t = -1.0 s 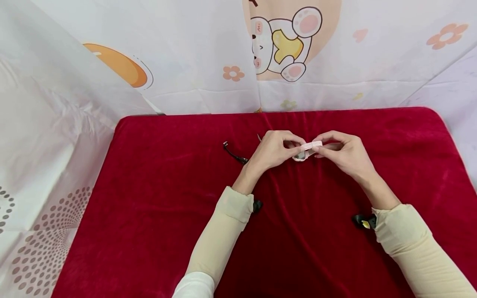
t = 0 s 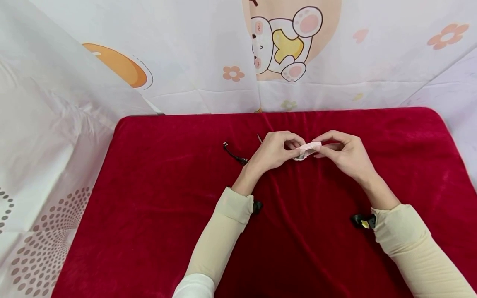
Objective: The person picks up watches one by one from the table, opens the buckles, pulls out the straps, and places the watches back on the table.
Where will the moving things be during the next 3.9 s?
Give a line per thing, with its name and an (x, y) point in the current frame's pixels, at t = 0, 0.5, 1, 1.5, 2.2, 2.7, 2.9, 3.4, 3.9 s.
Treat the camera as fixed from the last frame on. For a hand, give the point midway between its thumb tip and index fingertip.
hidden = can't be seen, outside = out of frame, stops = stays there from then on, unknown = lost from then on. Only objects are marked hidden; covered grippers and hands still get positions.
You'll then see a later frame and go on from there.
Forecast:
right hand: (314, 146) (316, 145) (315, 144) (317, 142) (318, 141) (320, 141) stops

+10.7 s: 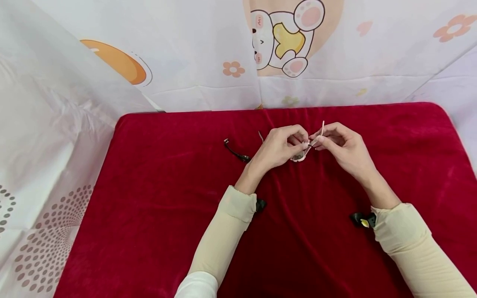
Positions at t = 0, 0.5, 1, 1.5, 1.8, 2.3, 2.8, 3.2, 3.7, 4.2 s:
left hand: (308, 144) (311, 144) (310, 142) (309, 140) (309, 140) (309, 140) (304, 137) (303, 135) (301, 133) (301, 131)
right hand: (319, 137) (318, 137) (317, 140) (315, 142) (314, 143) (313, 144) (313, 145) (314, 145) (316, 145) (319, 144)

